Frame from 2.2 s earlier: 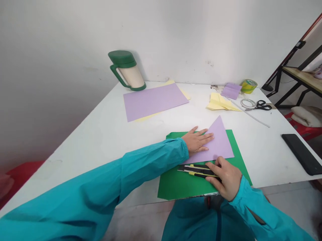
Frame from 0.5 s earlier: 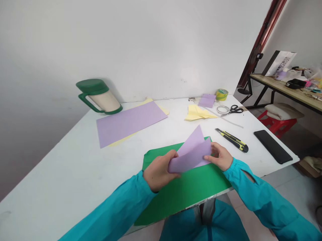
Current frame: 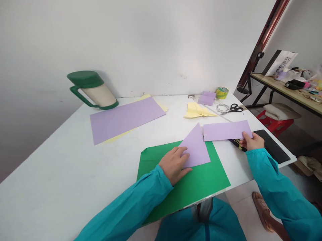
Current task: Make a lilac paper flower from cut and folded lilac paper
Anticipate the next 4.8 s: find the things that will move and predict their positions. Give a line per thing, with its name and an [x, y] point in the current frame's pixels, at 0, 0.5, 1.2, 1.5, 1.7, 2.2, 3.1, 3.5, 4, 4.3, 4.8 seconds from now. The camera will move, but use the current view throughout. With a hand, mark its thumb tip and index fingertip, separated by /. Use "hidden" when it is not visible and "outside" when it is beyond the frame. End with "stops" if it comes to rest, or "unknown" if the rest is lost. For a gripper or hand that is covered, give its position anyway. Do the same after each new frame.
square lilac paper with diagonal crease: [193, 149] [193, 149] [192, 147] [192, 144] [191, 144] [182, 156] [184, 163] [189, 157] stops
left hand: [189, 169]/[188, 159] [190, 165]/[187, 161] [195, 166]/[188, 160] [202, 165]/[192, 158] [203, 161]/[197, 158] [166, 142]/[165, 145] [175, 196]/[170, 190] [189, 213]/[189, 168] [177, 193]/[176, 160] [180, 196]/[180, 172] [184, 186]/[182, 183]
right hand: [241, 131]/[244, 134] [238, 141]/[253, 134] [209, 161]/[208, 157] [208, 160]/[204, 154] [208, 160]/[203, 149] [205, 162]/[203, 159] [196, 198]/[187, 172] [203, 201]/[193, 170] [205, 196]/[198, 167] [204, 200]/[200, 179] [203, 190]/[201, 179]

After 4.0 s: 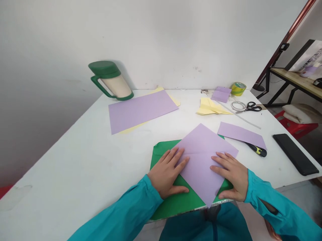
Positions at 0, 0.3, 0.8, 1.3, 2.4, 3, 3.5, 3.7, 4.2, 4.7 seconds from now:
left hand: [187, 191]/[188, 157] [191, 195]/[192, 171] [196, 187]/[194, 182] [199, 179]/[201, 167] [225, 198]/[209, 167] [227, 204]/[208, 164] [224, 208]/[208, 167] [226, 209]/[210, 168] [225, 206]/[210, 167] [225, 205]/[210, 168]
right hand: [217, 201]/[211, 168] [217, 205]/[212, 180] [217, 194]/[214, 181] [215, 165]/[218, 172] [215, 166]/[218, 173] [211, 173]/[208, 165] [210, 172]/[208, 166] [210, 171]/[208, 166] [209, 166]/[206, 156] [208, 168]/[206, 156]

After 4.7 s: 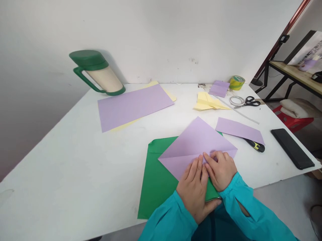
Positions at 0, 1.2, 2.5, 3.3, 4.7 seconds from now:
left hand: [223, 201]/[207, 164] [217, 210]/[207, 167] [206, 212]/[205, 177] [182, 209]/[187, 182] [188, 153]/[183, 155]
right hand: [206, 164]/[203, 153] [207, 170]/[205, 153] [224, 177]/[219, 161] [224, 182]/[215, 174] [211, 155]/[214, 156]

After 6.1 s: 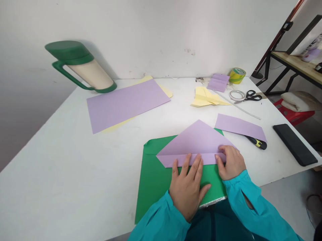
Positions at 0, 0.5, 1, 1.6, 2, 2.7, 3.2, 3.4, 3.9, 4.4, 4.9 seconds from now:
left hand: [211, 182]/[205, 160] [211, 184]/[204, 160] [203, 182]/[205, 159] [202, 183]/[204, 159] [203, 185]/[204, 159] [202, 187]/[202, 159] [204, 192]/[187, 161] [199, 191]/[180, 162] [193, 188]/[174, 162] [205, 187]/[192, 164] [213, 186]/[208, 163]
right hand: [218, 155]/[219, 149] [223, 154]/[221, 149] [201, 178]/[202, 160] [198, 180]/[203, 158] [196, 181]/[204, 158] [196, 187]/[205, 158] [208, 180]/[212, 158] [212, 177]/[217, 157] [219, 176]/[222, 155] [221, 176]/[223, 157] [206, 184]/[205, 162]

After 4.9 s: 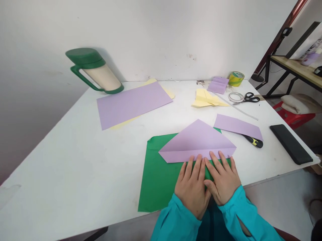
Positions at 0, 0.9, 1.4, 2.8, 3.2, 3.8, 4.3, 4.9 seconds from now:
left hand: [211, 180]/[206, 159] [184, 181]/[176, 161] [179, 182]/[175, 162] [183, 149]/[181, 154] [183, 149]/[180, 153] [183, 149]/[180, 153] [180, 153]/[179, 158] [180, 148]/[176, 154]
right hand: [204, 179]/[204, 159] [226, 173]/[221, 158] [228, 173]/[223, 158] [211, 148]/[215, 149] [212, 148]/[215, 150] [212, 147]/[215, 149] [214, 152]/[214, 152] [212, 148]/[217, 152]

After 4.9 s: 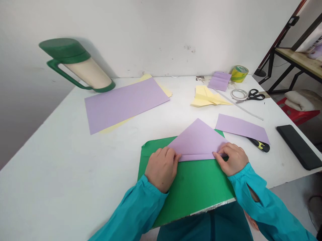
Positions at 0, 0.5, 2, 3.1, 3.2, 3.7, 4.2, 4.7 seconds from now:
left hand: [179, 153]/[175, 160] [179, 153]/[174, 159] [215, 183]/[206, 158] [215, 182]/[209, 157] [215, 181]/[209, 157] [214, 183]/[207, 157] [198, 181]/[192, 156] [172, 181]/[172, 158]
right hand: [214, 152]/[220, 157] [215, 152]/[220, 156] [215, 151]/[219, 147] [217, 150]/[219, 151] [217, 151]/[218, 151] [210, 162]/[208, 156] [220, 165]/[215, 156] [238, 162]/[232, 154]

